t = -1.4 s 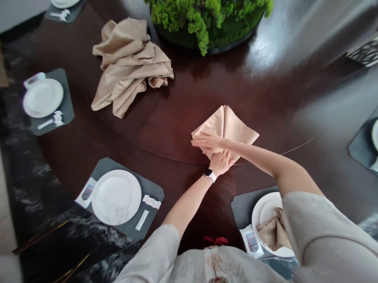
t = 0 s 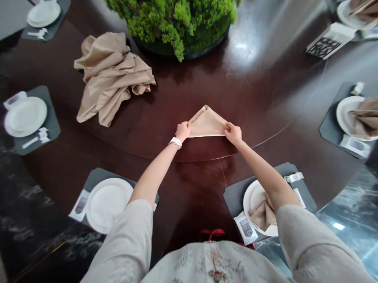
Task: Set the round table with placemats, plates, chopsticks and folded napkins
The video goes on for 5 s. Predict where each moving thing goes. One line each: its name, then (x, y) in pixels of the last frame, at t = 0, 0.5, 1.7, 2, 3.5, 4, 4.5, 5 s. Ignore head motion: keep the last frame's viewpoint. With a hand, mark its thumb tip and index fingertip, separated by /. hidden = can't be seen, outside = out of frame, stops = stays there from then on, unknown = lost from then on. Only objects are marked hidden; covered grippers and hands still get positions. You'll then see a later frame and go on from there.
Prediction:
beige cloth napkin: (207, 123) (207, 124) (206, 120) (212, 120) (215, 126) (205, 125) (207, 139) (207, 149)
left hand: (189, 125)/(191, 128) (195, 134)/(198, 131) (216, 132)/(219, 127) (218, 120)/(219, 123) (209, 139)/(211, 137) (206, 141)/(208, 141) (213, 146)/(213, 145) (204, 153)/(205, 154)
right hand: (227, 131)/(225, 126) (225, 126)/(226, 125) (221, 127)/(220, 125) (213, 140)/(222, 131) (235, 130)/(235, 132) (209, 139)/(208, 142) (217, 149)/(218, 151) (217, 150)/(218, 151)

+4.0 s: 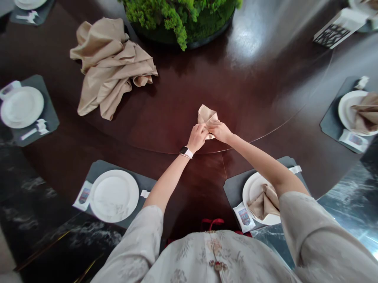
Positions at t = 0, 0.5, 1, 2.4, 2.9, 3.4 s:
beige cloth napkin: (207, 118) (208, 132) (209, 142) hidden hidden outside
left hand: (208, 134)/(210, 134) (214, 140)/(214, 139) (206, 145)/(207, 147) unknown
right hand: (210, 132)/(210, 135) (219, 142)/(220, 144) (218, 142)/(220, 144) unknown

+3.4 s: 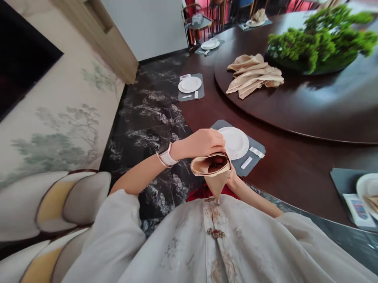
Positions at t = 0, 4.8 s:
beige cloth napkin: (213, 171) (228, 136)
left hand: (229, 150)/(221, 154) (215, 95)/(215, 97)
right hand: (217, 155)/(217, 158) (218, 123)/(220, 126)

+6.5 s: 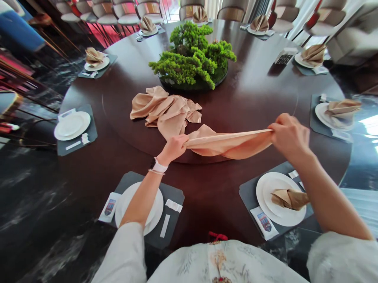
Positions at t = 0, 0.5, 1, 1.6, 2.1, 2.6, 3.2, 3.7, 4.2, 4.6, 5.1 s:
beige cloth napkin: (227, 143) (245, 140) (213, 131) (211, 135) (210, 129) (210, 130) (208, 128) (209, 129) (209, 128) (209, 128) (215, 127)
right hand: (272, 130)/(268, 130) (263, 72)/(263, 73) (205, 125)/(202, 112) (234, 160)/(228, 161) (226, 122)/(226, 121) (246, 141)/(243, 142) (213, 144)/(211, 136) (234, 139)/(234, 138) (236, 138)/(235, 133) (240, 145)/(242, 137) unknown

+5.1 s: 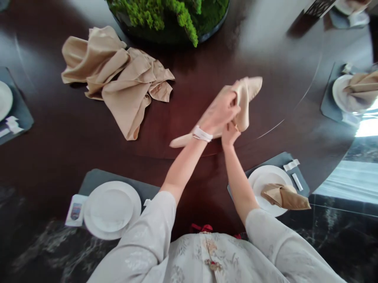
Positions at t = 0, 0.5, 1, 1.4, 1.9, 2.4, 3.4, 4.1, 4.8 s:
beige cloth napkin: (202, 112) (210, 111) (198, 121) (196, 120) (196, 120) (194, 117) (193, 116) (189, 115) (186, 116)

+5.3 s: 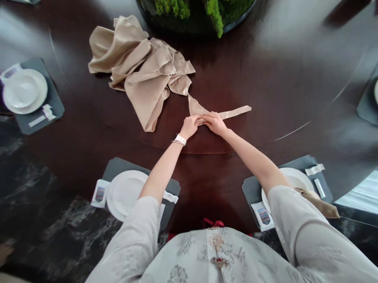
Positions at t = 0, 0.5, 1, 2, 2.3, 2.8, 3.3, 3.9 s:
beige cloth napkin: (202, 114) (202, 115) (202, 114) (216, 232) hidden hidden hidden outside
left hand: (199, 120)/(202, 119) (197, 118)/(199, 117) (197, 118)/(199, 116) outside/(232, 257) outside outside outside (241, 282)/outside
right hand: (203, 121)/(200, 118) (201, 118)/(199, 116) (202, 118)/(201, 117) outside unknown

